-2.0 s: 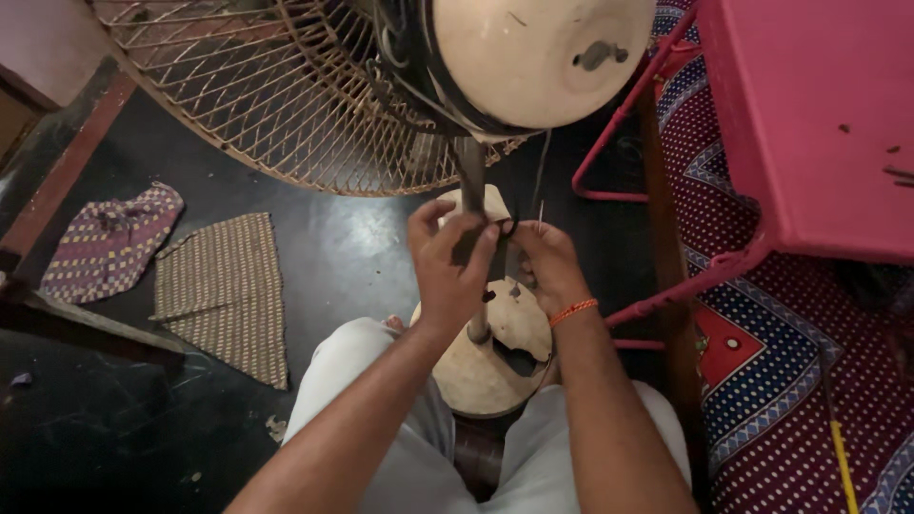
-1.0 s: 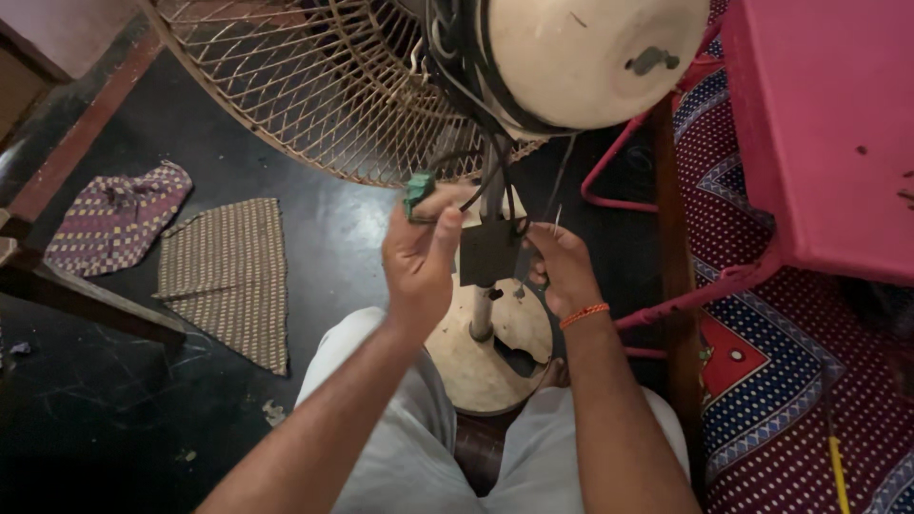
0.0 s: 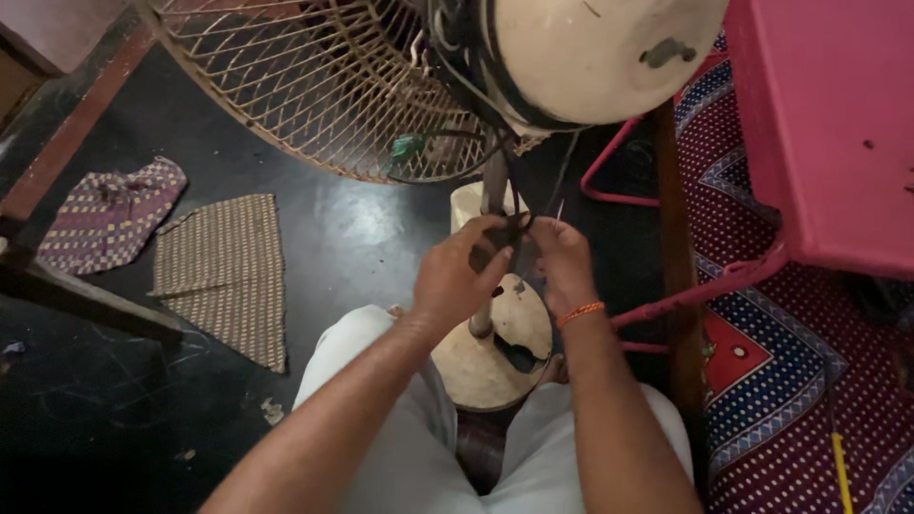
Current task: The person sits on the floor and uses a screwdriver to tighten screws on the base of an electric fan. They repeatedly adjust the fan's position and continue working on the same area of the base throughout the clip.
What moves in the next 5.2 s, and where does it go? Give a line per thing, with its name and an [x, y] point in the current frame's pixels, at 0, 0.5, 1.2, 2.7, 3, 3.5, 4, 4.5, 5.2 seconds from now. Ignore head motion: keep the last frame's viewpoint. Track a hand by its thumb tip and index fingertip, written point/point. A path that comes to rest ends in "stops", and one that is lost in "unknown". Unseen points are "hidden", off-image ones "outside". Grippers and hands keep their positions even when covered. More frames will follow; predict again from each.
small dark-handled screwdriver: [557, 220] [588, 226] [581, 236] [552, 239] [555, 237] [552, 235] [546, 235] stops
left hand: [509, 254]/[503, 219] [508, 242]/[498, 248] [501, 237]/[490, 236] [504, 223]/[452, 177] [505, 219]/[454, 179] stops
right hand: [535, 224]/[529, 226] [559, 219]/[558, 221] [548, 224]/[550, 229] [522, 226]/[525, 221] [524, 225]/[527, 219] [524, 224]/[527, 218] stops

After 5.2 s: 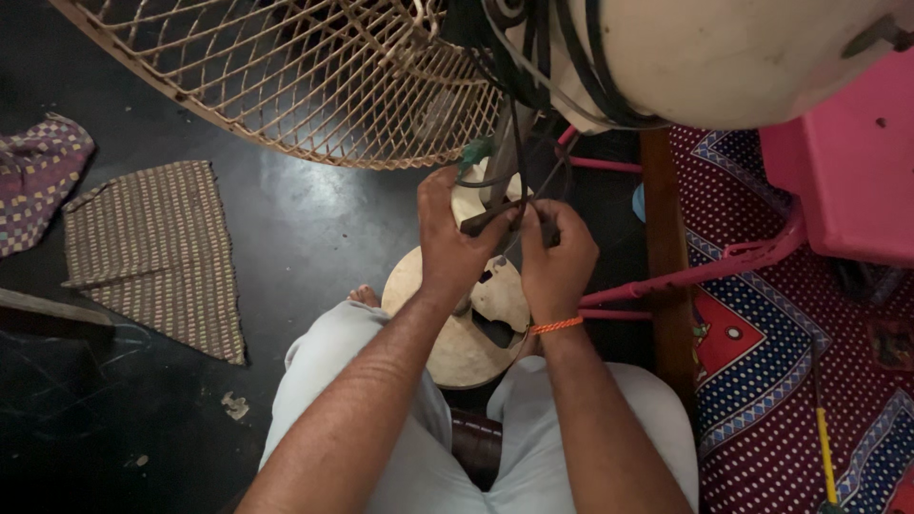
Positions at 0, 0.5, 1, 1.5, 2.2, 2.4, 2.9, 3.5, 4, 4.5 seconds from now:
left hand: [509, 214]/[458, 168] [510, 214]/[465, 170] [510, 213]/[470, 170] [509, 214]/[470, 170] [508, 215]/[468, 171] [508, 214]/[468, 172] [508, 215]/[469, 172] [505, 216]/[480, 178] stops

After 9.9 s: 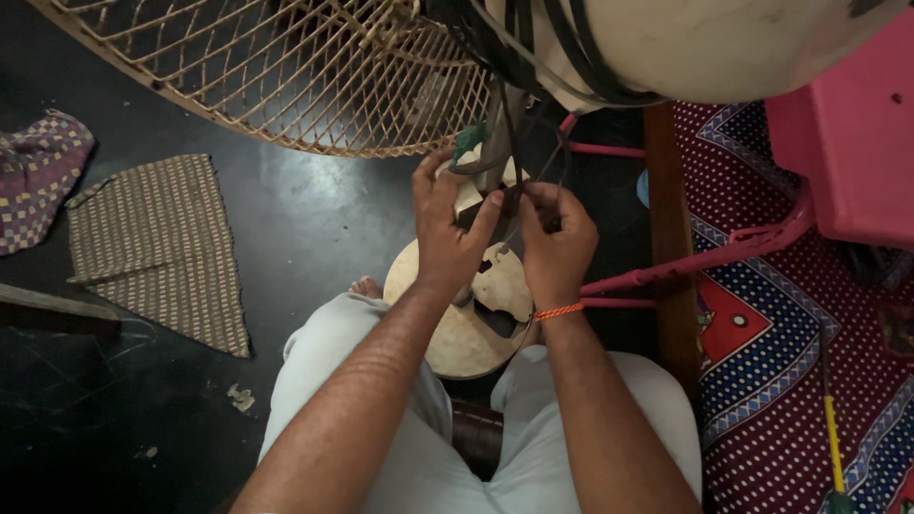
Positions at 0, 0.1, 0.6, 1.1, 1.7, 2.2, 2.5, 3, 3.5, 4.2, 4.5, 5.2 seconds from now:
small dark-handled screwdriver: [551, 216] [550, 216] [552, 210] [546, 190] [550, 191] [542, 183] [549, 185] [556, 191] [555, 193] [556, 192] stops
left hand: [494, 197]/[475, 169] [495, 197]/[476, 170] [490, 215]/[449, 145] [496, 223]/[446, 168] [496, 218]/[445, 168] [497, 219]/[449, 169] [496, 218]/[445, 168] [499, 208]/[462, 164] stops
right hand: [522, 195]/[524, 188] [520, 197]/[523, 189] [528, 193]/[529, 193] [530, 182]/[524, 189] [521, 185]/[522, 183] [526, 172]/[521, 186] [525, 176]/[524, 185] [523, 184]/[525, 182] stops

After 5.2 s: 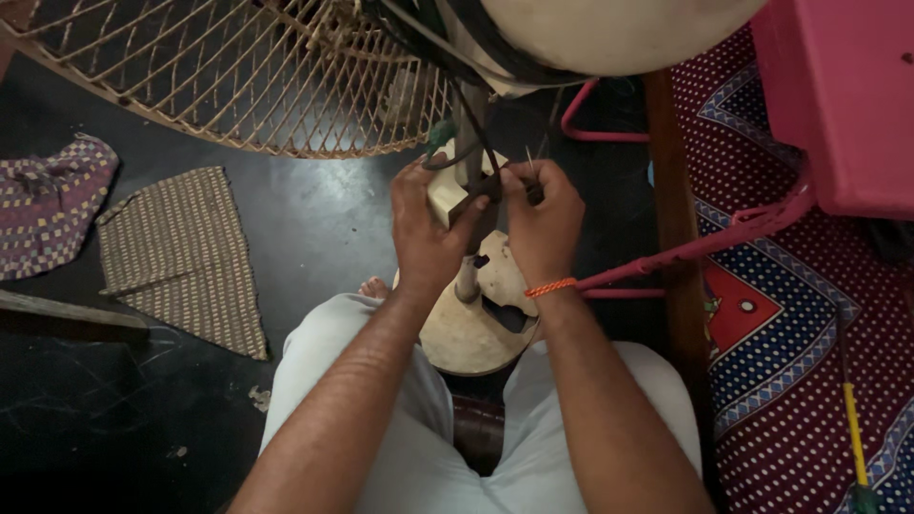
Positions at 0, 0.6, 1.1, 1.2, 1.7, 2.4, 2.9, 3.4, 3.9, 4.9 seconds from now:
cream pedestal fan: [468, 119] [472, 118] [467, 111] [472, 110] [472, 116] [467, 111] [485, 105] [495, 101] [422, 56] [439, 53]
small dark-handled screwdriver: [534, 178] [541, 179] [533, 194] [534, 195] [540, 196] [569, 201] [566, 192] [583, 184] [475, 209] [485, 212]
left hand: [482, 202]/[437, 160] [470, 196]/[438, 156] [474, 197]/[432, 155] [465, 193]/[430, 153] [429, 168]/[430, 140] [428, 175]/[424, 147] [540, 227]/[573, 202] [510, 195]/[510, 184] [518, 169]/[517, 164] [510, 173]/[519, 118]
right hand: [506, 174]/[509, 177] [511, 180]/[516, 180] [507, 176]/[507, 165] [504, 179]/[500, 168] [491, 194]/[489, 182] [535, 201]/[540, 195] [528, 199]/[535, 192] [560, 188]/[557, 189] [466, 225]/[458, 214] [474, 221]/[470, 228]

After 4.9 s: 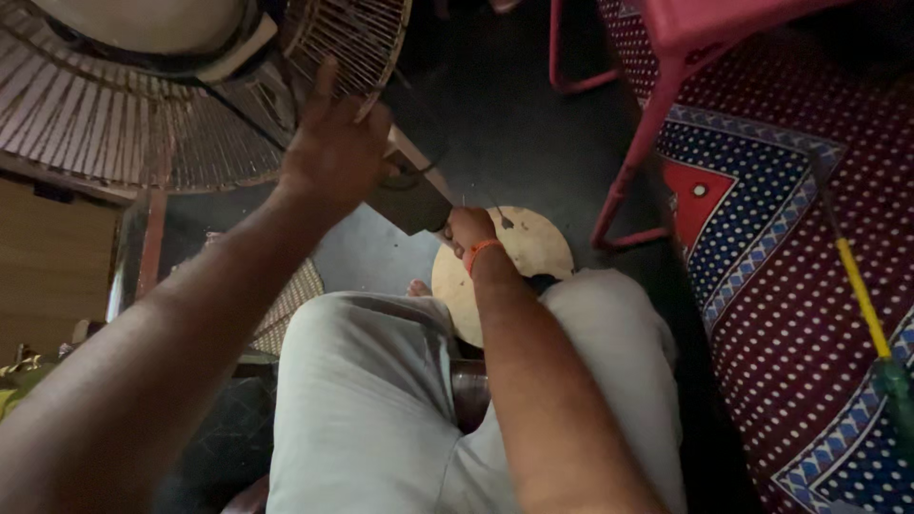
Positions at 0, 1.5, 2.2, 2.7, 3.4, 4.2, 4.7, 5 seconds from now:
small dark-handled screwdriver: [461, 206] [446, 169] [436, 173] [435, 170] [420, 173] [450, 158] [435, 194] [437, 189]
left hand: [388, 167]/[372, 122] [375, 163]/[374, 157] [368, 170]/[370, 163] [373, 173]/[376, 164] [383, 168]/[379, 166] [387, 164]/[382, 158] [383, 159]/[384, 159] [379, 162]/[379, 160]
right hand: [454, 216]/[450, 224] [410, 168]/[412, 160] [406, 167]/[405, 160] [404, 166]/[408, 161] [399, 167]/[413, 158] [430, 170]/[441, 156] [430, 196]/[427, 184] [431, 191]/[430, 181]

